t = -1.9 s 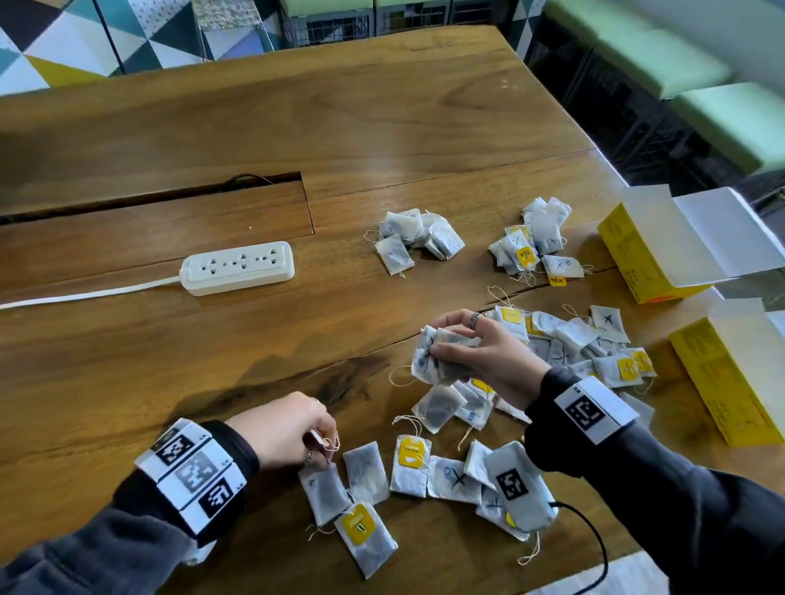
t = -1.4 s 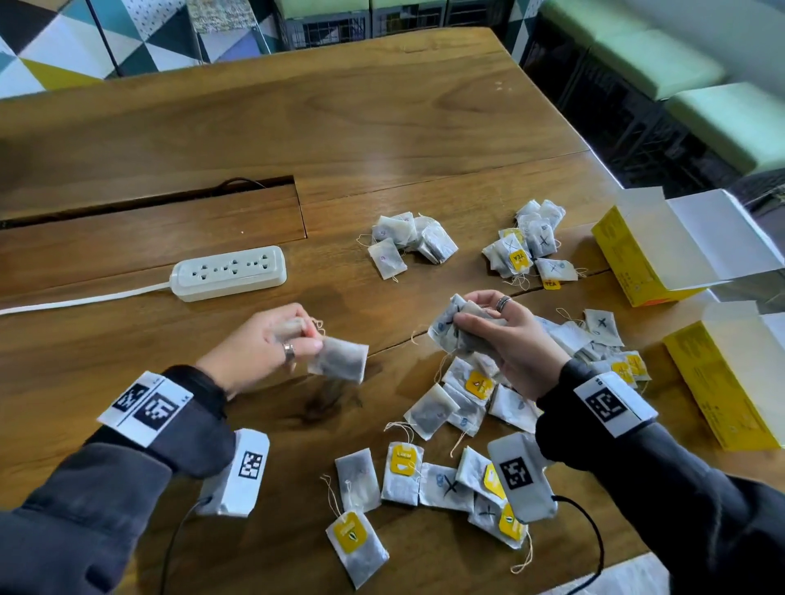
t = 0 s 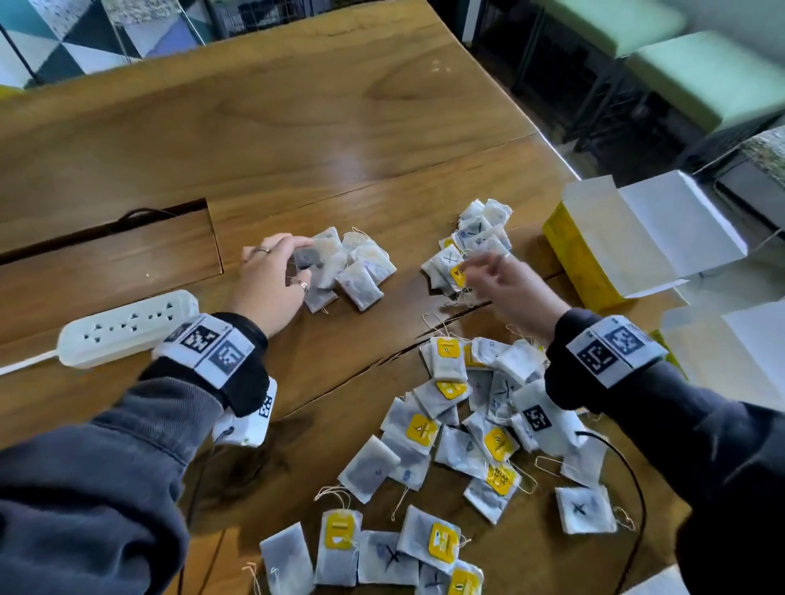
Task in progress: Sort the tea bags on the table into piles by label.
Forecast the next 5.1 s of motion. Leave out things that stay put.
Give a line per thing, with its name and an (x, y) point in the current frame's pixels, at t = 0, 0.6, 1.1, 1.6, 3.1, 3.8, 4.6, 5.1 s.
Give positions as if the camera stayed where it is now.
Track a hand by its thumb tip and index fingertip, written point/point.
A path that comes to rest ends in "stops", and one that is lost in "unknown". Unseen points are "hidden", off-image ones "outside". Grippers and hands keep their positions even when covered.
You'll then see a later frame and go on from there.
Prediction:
white tea bag: (369, 469) (373, 471) (335, 398) (340, 413) (314, 422) (311, 425) (309, 429) (308, 432)
tea bag with yellow tag: (448, 358) (445, 359) (430, 349) (383, 408) (378, 462) (456, 445) (452, 435) (424, 420)
tea bag marked X: (388, 558) (388, 558) (388, 558) (388, 558) (388, 558) (388, 558) (388, 564) (345, 437)
left hand: (300, 270)/(311, 243) (373, 470)/(385, 430) (327, 383)/(344, 381) (371, 411)/(371, 380) (315, 417)/(327, 397) (313, 421)/(325, 399) (393, 560)/(395, 521) (340, 440)/(342, 414)
right hand: (462, 266)/(456, 266) (432, 364)/(441, 351) (436, 346)/(437, 341) (381, 394)/(376, 388) (370, 463)/(373, 454) (459, 466)/(445, 418) (426, 461)/(428, 437) (403, 454)/(390, 424)

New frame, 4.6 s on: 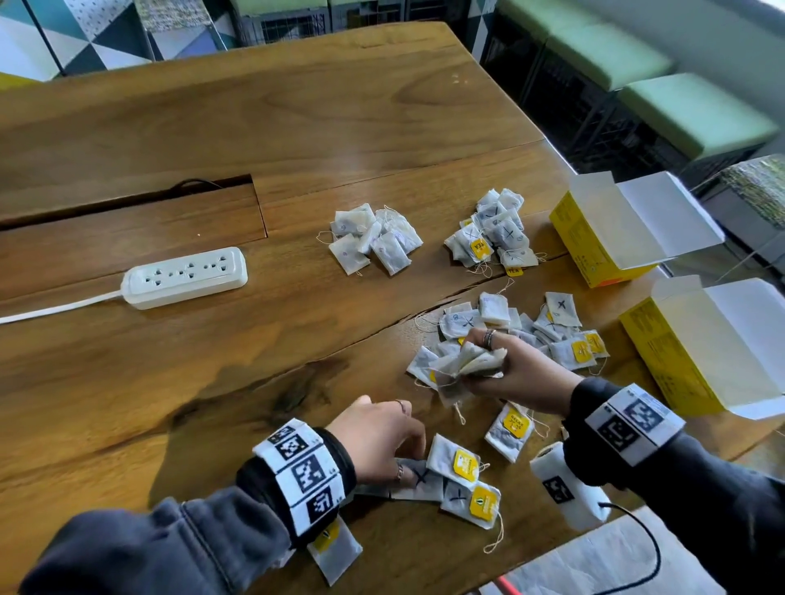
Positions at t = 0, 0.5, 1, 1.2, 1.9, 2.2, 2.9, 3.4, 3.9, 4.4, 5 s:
white tea bag: (350, 364) (349, 365) hidden hidden hidden hidden hidden (381, 317) (357, 283) (363, 274) (363, 279)
tea bag with yellow tag: (481, 361) (458, 346) (402, 346) (413, 344) (477, 342) (483, 342) (480, 321) (516, 232) (531, 235) stops
tea bag marked X: (417, 482) (382, 370) (386, 363) (404, 365) (468, 356) (473, 355) (465, 331) hidden hidden hidden hidden
X-marked tea bag with yellow tag: (471, 502) (471, 502) (471, 502) (471, 502) (477, 505) (449, 426) (387, 356) hidden hidden hidden hidden
tea bag marked X: (460, 323) (460, 323) (460, 323) (460, 323) (460, 323) (460, 323) (460, 323) (460, 323) (463, 323) (493, 269) (521, 346)
tea bag with yellow tag: (465, 345) (465, 345) (465, 345) (465, 345) (465, 345) (465, 345) (465, 345) (465, 345) (465, 345) (465, 345) (463, 324)
left hand: (423, 475)/(423, 447) (378, 372)/(380, 351) (395, 344)/(392, 341) (402, 348)/(403, 335) (469, 495)/(465, 470) (447, 434)/(436, 416) (408, 301)/(432, 321) (379, 292)/(404, 274) (367, 278)/(369, 244) (406, 292)/(410, 270) (463, 332)/(466, 310)
right hand: (456, 387)/(459, 366) (437, 378)/(426, 353) (380, 363)/(379, 354) (398, 358)/(391, 360) (462, 351)/(462, 335) (473, 349)/(464, 334) (475, 334)/(456, 323) (507, 211)/(516, 222) (454, 325)/(448, 314) (490, 269)/(497, 262) (514, 348)/(503, 332)

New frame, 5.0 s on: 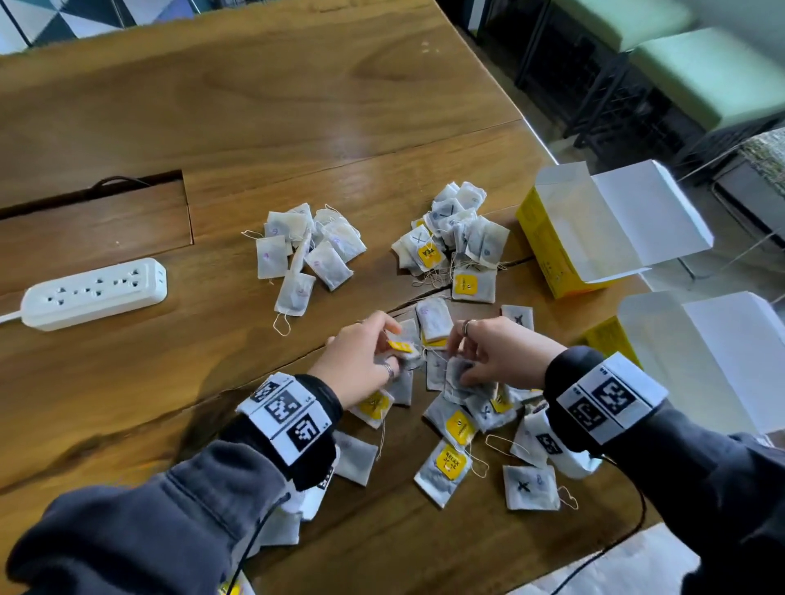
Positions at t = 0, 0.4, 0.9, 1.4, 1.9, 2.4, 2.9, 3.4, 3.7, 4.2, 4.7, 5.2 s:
white tea bag: (231, 525) (231, 525) (231, 525) (231, 525) (231, 525) (231, 525) (231, 525) (227, 534) (228, 505) (186, 501) (236, 550) (239, 557)
tea bag with yellow tag: (282, 528) (282, 528) (282, 528) (282, 528) (282, 528) (282, 528) (282, 528) (278, 516) (287, 528) (273, 480) (313, 407) (312, 377)
tea bag marked X: (461, 374) (478, 355) (464, 316) (403, 338) (400, 356) (455, 220) hidden hidden hidden hidden hidden hidden
tea bag with yellow tag: (399, 347) (357, 327) (336, 326) (313, 327) (309, 323) (278, 250) (278, 265) stops
left hand: (397, 358)/(403, 331) (344, 304)/(374, 305) (346, 325)/(350, 307) (315, 325)/(319, 307) (310, 325)/(308, 300) (267, 256)/(259, 239) (237, 340)/(270, 333) (248, 512)/(254, 493) (243, 485)/(226, 489) (232, 550)/(241, 494) (255, 559)/(259, 549) (255, 545)/(264, 546)
right hand: (456, 374)/(446, 355) (466, 361)/(482, 349) (454, 319)/(464, 308) (397, 352)/(389, 314) (404, 382)/(401, 338) (437, 228)/(451, 229) (387, 302)/(381, 299) (280, 520)/(278, 457) (283, 511)/(287, 486) (293, 467)/(288, 464) (305, 393)/(318, 378) (309, 380)/(328, 372)

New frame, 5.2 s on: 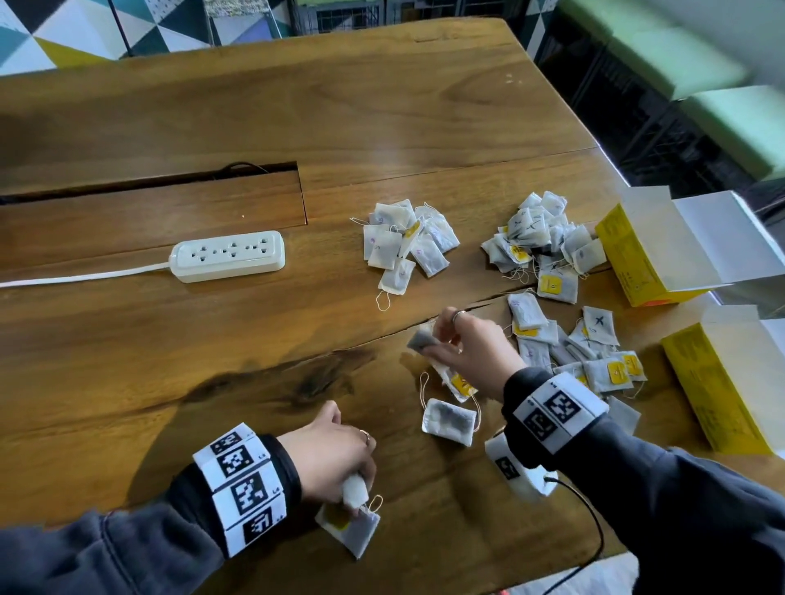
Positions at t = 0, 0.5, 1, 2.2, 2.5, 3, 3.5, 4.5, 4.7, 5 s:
white tea bag: (355, 491) (386, 333) (377, 344) (388, 304) (391, 308) (388, 312) (411, 298) hidden hidden hidden
tea bag with yellow tag: (426, 342) (451, 309) (461, 318) (448, 278) (428, 288) (413, 321) (428, 268) hidden hidden hidden
tea bag with yellow tag: (348, 525) (360, 327) (371, 315) (443, 263) (417, 271) (416, 332) (436, 314) hidden hidden hidden
white tea bag: (526, 309) (526, 309) (526, 309) (526, 309) (526, 309) (526, 309) (526, 309) (531, 302) (565, 272) (600, 290)
left hand: (365, 485)/(368, 489) (383, 334)/(399, 312) (380, 298)/(417, 289) (392, 320)/(382, 262) (379, 295)/(395, 283) (401, 301)/(401, 300) (430, 310)/(420, 281) (464, 319)/(475, 305) (520, 338)/(529, 329) (550, 372)/(551, 321)
right hand: (420, 346)/(438, 340) (446, 314)/(453, 294) (458, 315)/(461, 309) (453, 275)/(458, 271) (429, 286)/(435, 280) (405, 297)/(389, 289) (444, 273)/(429, 258) (514, 312)/(526, 284) (542, 278)/(556, 260) (580, 278)/(583, 274)

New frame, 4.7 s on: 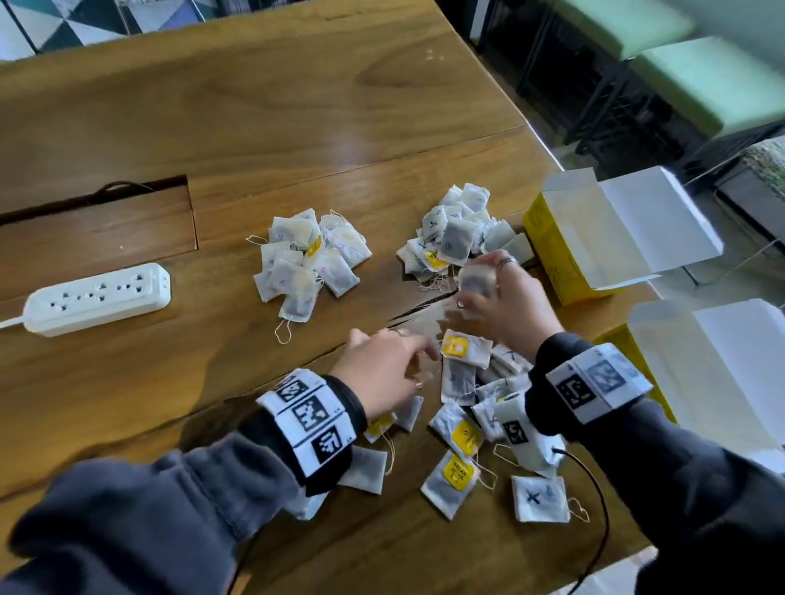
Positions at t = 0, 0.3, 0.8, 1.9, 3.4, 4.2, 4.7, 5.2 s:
tea bag with yellow tag: (363, 470) (363, 470) (363, 470) (363, 470) (363, 470) (363, 470) (363, 470) (382, 381)
tea bag with yellow tag: (378, 424) hidden hidden (365, 408) (370, 360) (375, 393) (346, 368) (339, 377)
white tea bag: (477, 282) (522, 298) (531, 312) (301, 374) (272, 384) (286, 378) hidden hidden
left hand: (431, 364)/(444, 351) (471, 394)/(472, 334) (443, 366)/(441, 306) (310, 347)/(312, 304) (296, 365)/(298, 336) (297, 375)/(307, 341) (342, 361)/(340, 336) (337, 354)/(346, 355)
right hand: (454, 290)/(469, 268) (495, 287)/(502, 279) (502, 305)/(517, 295) (351, 425)/(358, 378) (365, 360)/(362, 335) (364, 405)/(361, 375) (360, 331)/(357, 331) (376, 385)/(380, 365)

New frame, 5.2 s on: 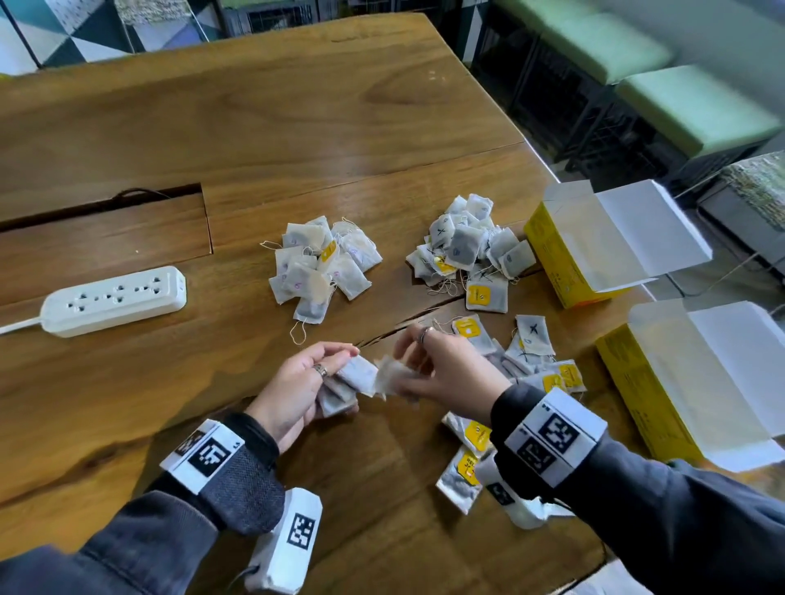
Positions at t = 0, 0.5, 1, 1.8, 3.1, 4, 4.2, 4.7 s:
tea bag with yellow tag: (396, 379) (374, 379) (379, 382) (373, 388) (366, 373) hidden hidden hidden
tea bag with yellow tag: (469, 432) (468, 427) (435, 423) (435, 423) (425, 424) hidden hidden hidden
tea bag with yellow tag: (461, 480) (461, 480) (461, 480) (444, 409) hidden hidden hidden hidden
tea bag marked X: (534, 334) (534, 334) (534, 334) (534, 334) (534, 334) (529, 325) (531, 322) (536, 318)
left hand: (354, 352)/(362, 353) (357, 362)/(358, 325) (350, 369)/(361, 344) (346, 376)/(362, 362) (340, 365)/(360, 355) (301, 311)/(306, 268) (433, 322)/(451, 293) (466, 333)/(473, 317)
right hand: (391, 382)/(396, 362) (467, 437)/(453, 394) (439, 420)/(421, 388) (445, 427)/(438, 403) (409, 410)/(414, 403) (516, 341)/(530, 313) (535, 337)/(537, 313) (539, 323)/(538, 309)

